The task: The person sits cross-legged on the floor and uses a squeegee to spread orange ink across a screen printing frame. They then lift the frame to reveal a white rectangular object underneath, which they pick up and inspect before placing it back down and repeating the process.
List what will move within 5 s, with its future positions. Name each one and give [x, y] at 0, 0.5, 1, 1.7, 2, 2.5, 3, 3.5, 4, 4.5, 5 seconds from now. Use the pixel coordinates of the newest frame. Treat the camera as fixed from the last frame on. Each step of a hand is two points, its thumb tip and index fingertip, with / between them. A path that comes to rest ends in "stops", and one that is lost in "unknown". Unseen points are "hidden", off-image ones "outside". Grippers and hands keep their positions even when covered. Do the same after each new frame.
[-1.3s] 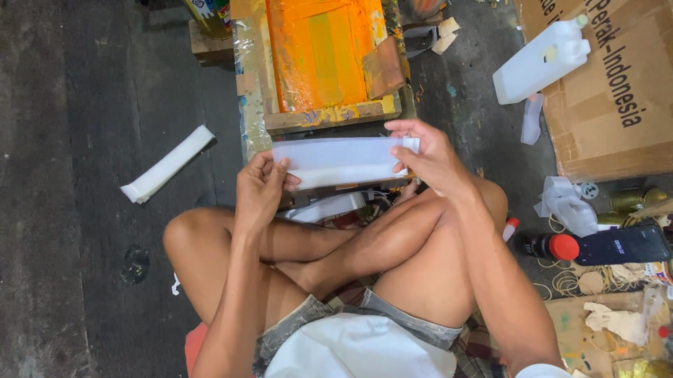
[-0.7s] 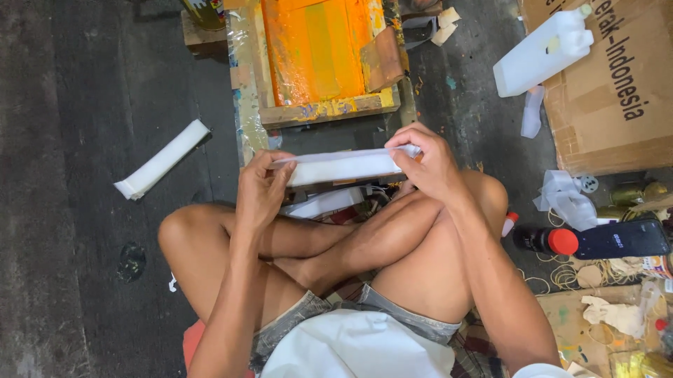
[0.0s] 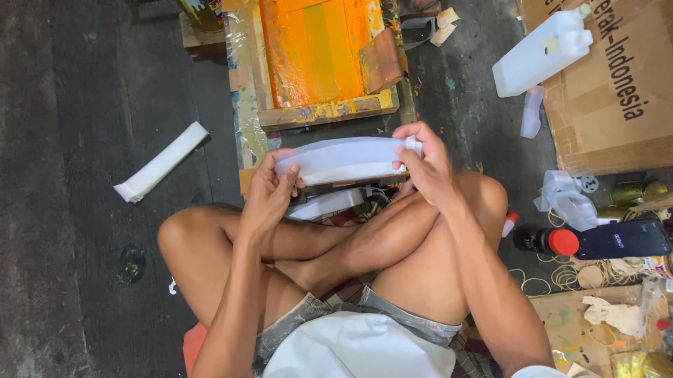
wooden squeegee: [381, 61] [381, 61] [381, 61] [381, 61] [381, 61] [381, 61] [381, 61] [381, 61] [381, 61] [381, 61] outside
left hand: [295, 165]/[298, 154] [294, 168]/[294, 156] [297, 175]/[293, 171] [288, 179]/[292, 174] [286, 176]/[289, 169] [282, 169]/[280, 161] [301, 190]/[298, 152] [280, 150]/[274, 134] [240, 141]/[274, 151] [247, 103]/[264, 105] [268, 55]/[260, 59]
right hand: [401, 151]/[397, 139] [393, 158]/[406, 145] [410, 134]/[422, 130] [400, 144]/[417, 114] [395, 153]/[396, 133] [394, 160]/[392, 148] [396, 177]/[380, 145] [401, 130]/[408, 107] [429, 95]/[417, 98] [403, 76]/[413, 72] [336, 24]/[328, 13]

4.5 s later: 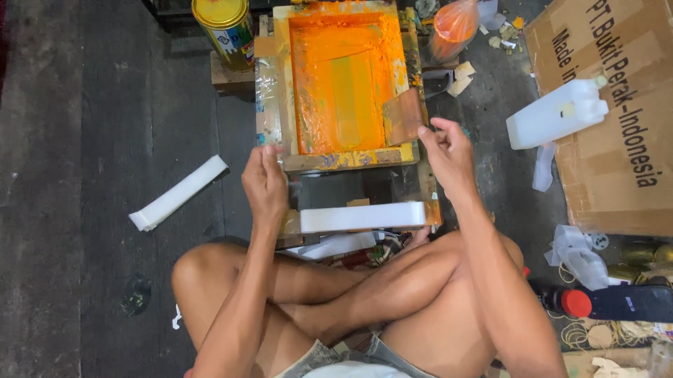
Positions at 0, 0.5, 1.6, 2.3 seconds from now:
wooden squeegee: [403, 117] [344, 61] [344, 133] [345, 63]
left hand: [268, 150]/[284, 152] [290, 100]/[280, 102] [288, 121]/[278, 119] [286, 84]/[280, 82]
right hand: [420, 131]/[430, 126] [358, 78]/[352, 67] [352, 145]/[344, 130] [360, 75]/[350, 60]

